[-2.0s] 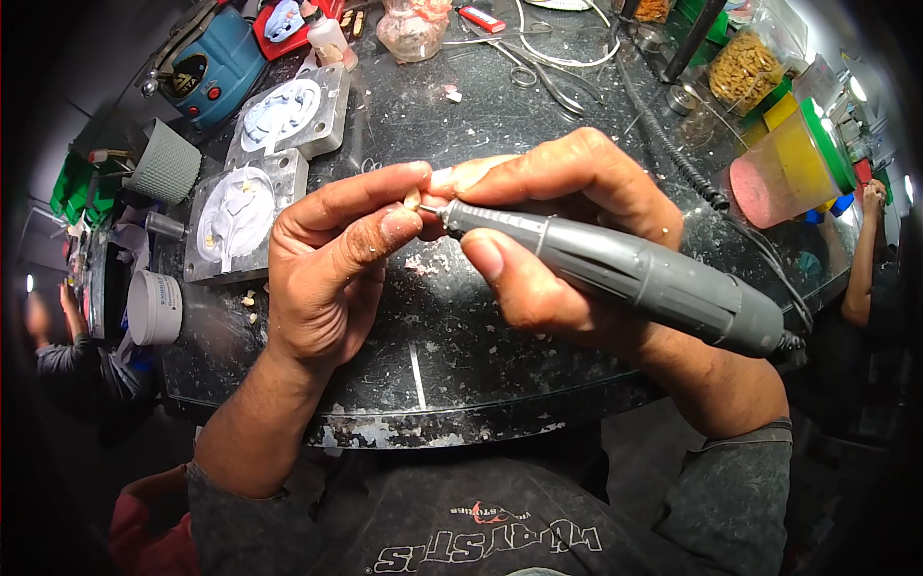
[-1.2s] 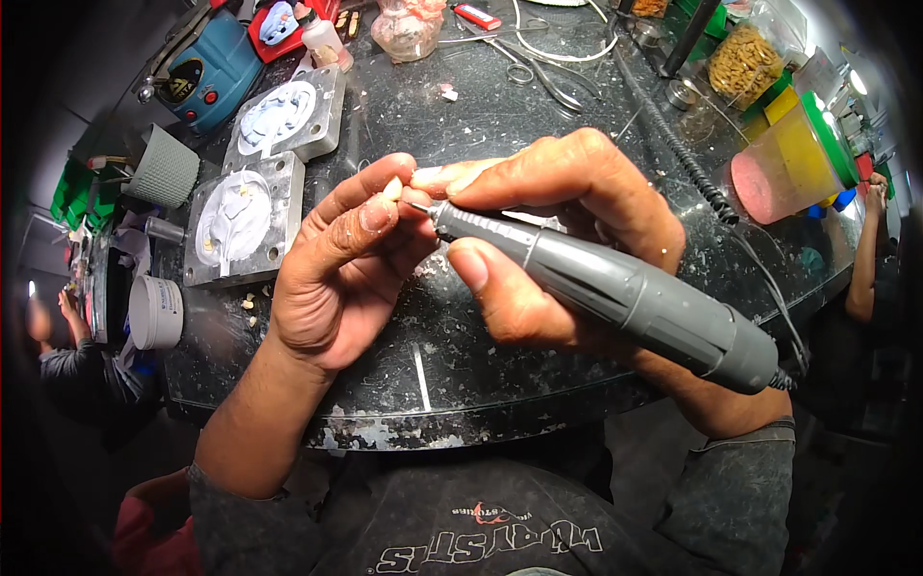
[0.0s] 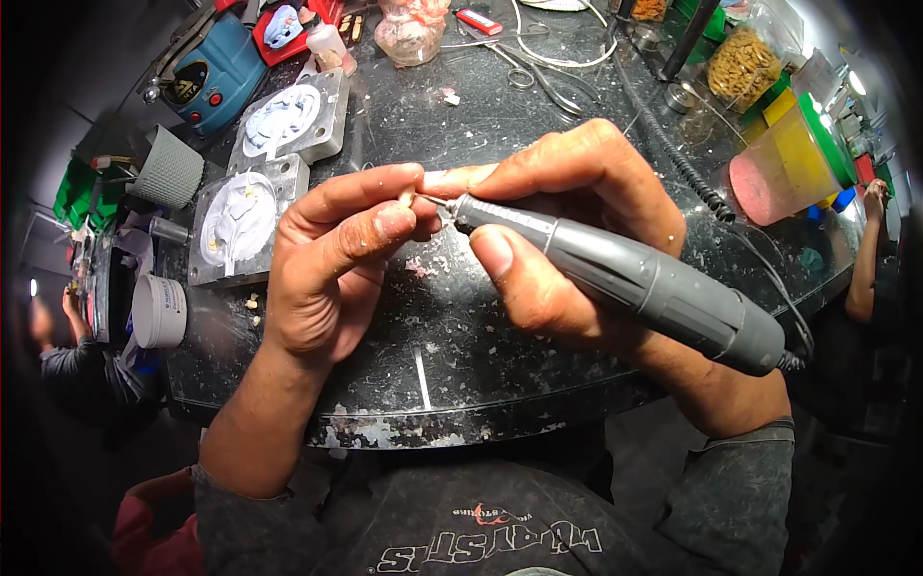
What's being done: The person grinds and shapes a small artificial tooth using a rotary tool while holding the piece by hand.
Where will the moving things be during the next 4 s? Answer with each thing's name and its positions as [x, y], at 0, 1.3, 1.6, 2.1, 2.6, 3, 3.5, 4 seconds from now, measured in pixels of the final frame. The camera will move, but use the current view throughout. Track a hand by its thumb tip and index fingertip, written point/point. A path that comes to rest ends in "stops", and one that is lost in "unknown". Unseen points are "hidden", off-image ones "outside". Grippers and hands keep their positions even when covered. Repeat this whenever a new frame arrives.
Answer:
grey rotary tool: [620, 276] [627, 280] [627, 278] [616, 289] [607, 287] [595, 290] [603, 292] [619, 180]
small artificial tooth: [407, 197] [411, 204] [413, 203] [406, 196] [396, 177] [401, 186] [403, 190] [238, 308]
left hand: [374, 213]/[401, 159] [389, 240]/[398, 182] [389, 234]/[397, 177] [381, 206]/[413, 167] [361, 196]/[394, 153] [365, 203]/[398, 162] [371, 201]/[403, 166] [234, 306]/[229, 293]
right hand: [475, 238]/[493, 181] [476, 253]/[487, 193] [471, 247]/[479, 192] [478, 249]/[490, 189] [473, 247]/[482, 181] [446, 254]/[460, 186] [475, 239]/[474, 189] [492, 138]/[502, 115]

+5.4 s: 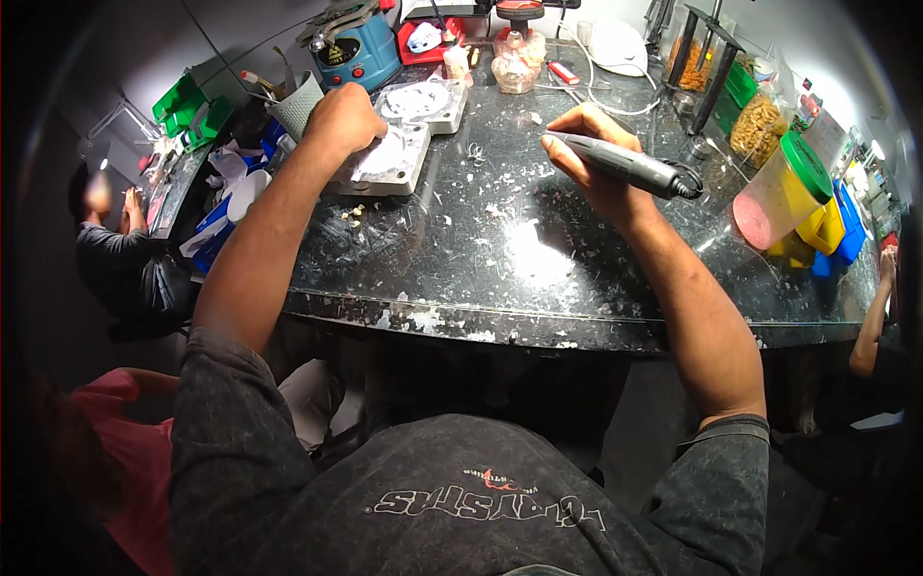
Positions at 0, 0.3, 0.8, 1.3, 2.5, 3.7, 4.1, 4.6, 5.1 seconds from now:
grey rotary tool: [623, 163] [623, 164] [627, 173] [616, 202] [610, 192] [606, 202] [613, 200] stops
small artificial tooth: hidden hidden [452, 110] [538, 148] [535, 147] [528, 147] [527, 142] [509, 148] [509, 148]
left hand: [382, 130]/[361, 124] [381, 131]/[362, 119] [442, 102]/[449, 110] [519, 142]/[536, 141] [505, 148]/[523, 137] [507, 147]/[523, 135] [510, 148]/[523, 131] [487, 139]/[504, 123] [485, 143]/[500, 126]
right hand: [545, 139]/[557, 129] [545, 141]/[556, 131] [547, 134]/[558, 118] [544, 166]/[547, 124] [540, 153]/[555, 114] [542, 159]/[557, 130] [542, 157]/[555, 121] [538, 168]/[552, 136] [535, 168]/[552, 138]

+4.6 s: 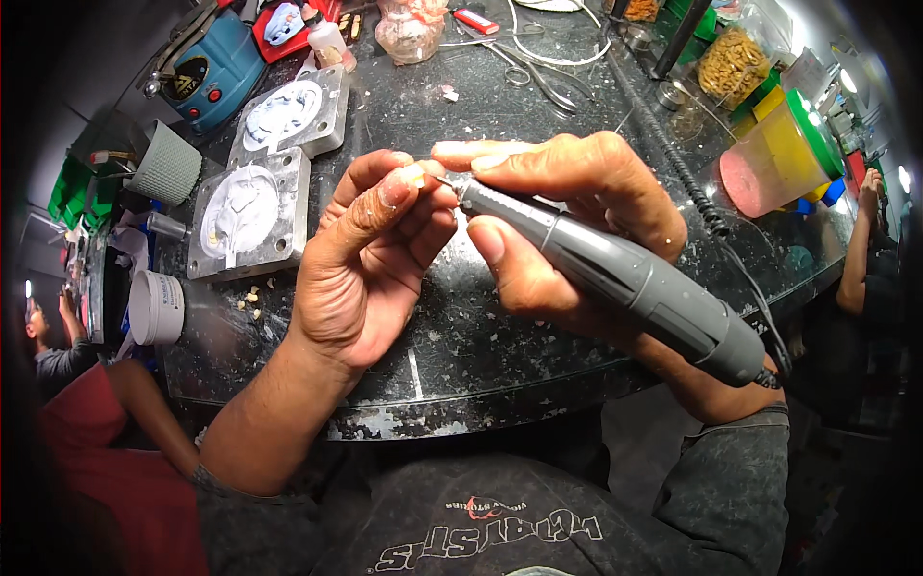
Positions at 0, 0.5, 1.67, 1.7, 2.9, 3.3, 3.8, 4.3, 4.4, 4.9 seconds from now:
left hand: [374, 181]/[396, 141] [373, 184]/[392, 144] [362, 180]/[388, 146] [366, 179]/[391, 146] [385, 187]/[400, 155] [386, 189]/[400, 156] [387, 191]/[401, 158] [391, 192]/[400, 158] stops

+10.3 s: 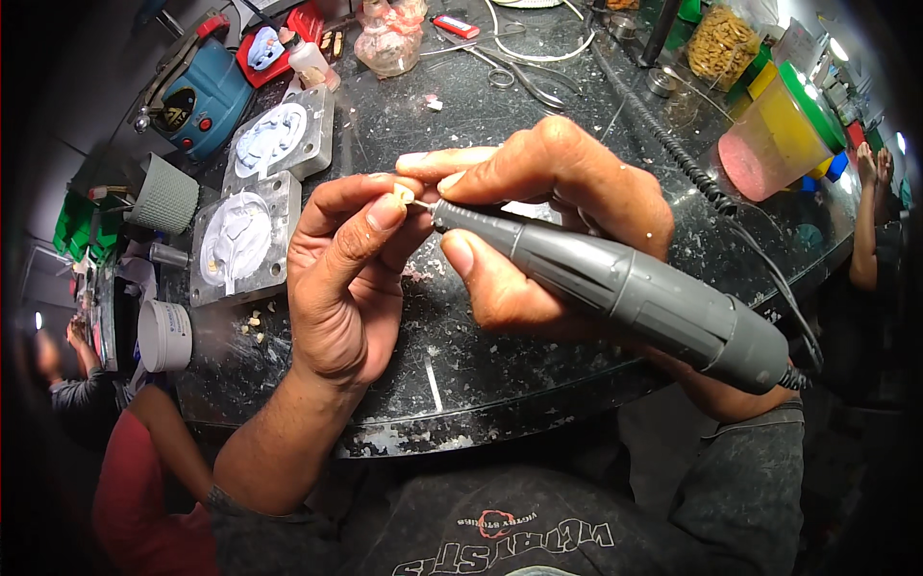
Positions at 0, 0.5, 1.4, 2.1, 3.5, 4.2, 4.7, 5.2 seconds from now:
grey rotary tool: [613, 282] [624, 263] [608, 268] [609, 267] [614, 264] [604, 271] [607, 276] [597, 282]
right hand: [447, 237]/[475, 193] [461, 211]/[486, 152] [454, 240]/[469, 173] [457, 223]/[468, 165] [461, 222]/[467, 177] [448, 236]/[458, 182] [453, 229]/[464, 174] [449, 233]/[460, 182]

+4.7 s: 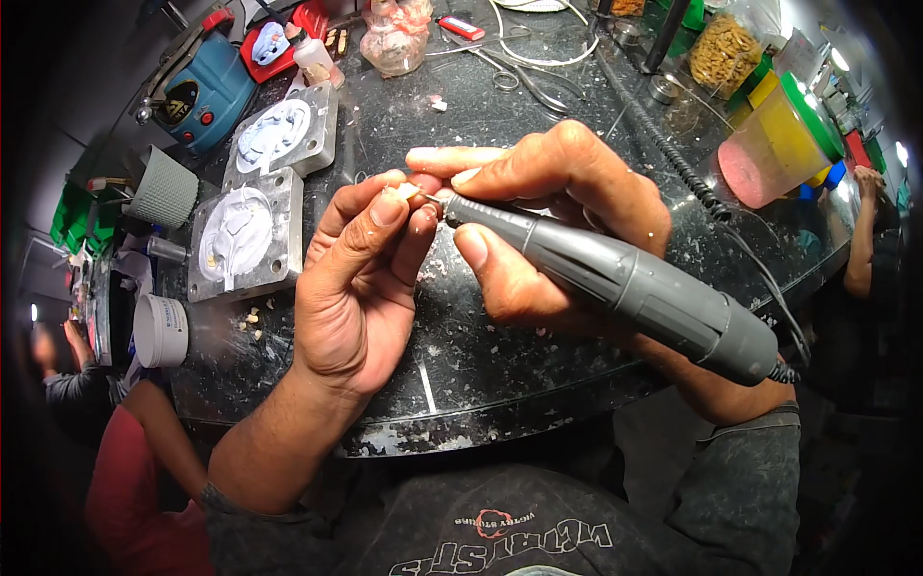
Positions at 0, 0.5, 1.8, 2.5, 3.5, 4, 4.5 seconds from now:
left hand: [370, 211]/[381, 173] [371, 207]/[383, 172] [371, 203]/[379, 170] [373, 208]/[376, 177] [368, 190]/[389, 157] [371, 189]/[398, 159] [380, 197]/[402, 150]
right hand: [461, 228]/[474, 174] [456, 232]/[469, 182] [454, 232]/[472, 179] [450, 235]/[467, 183] [467, 236]/[475, 182] [462, 224]/[486, 162] [468, 247]/[484, 166]

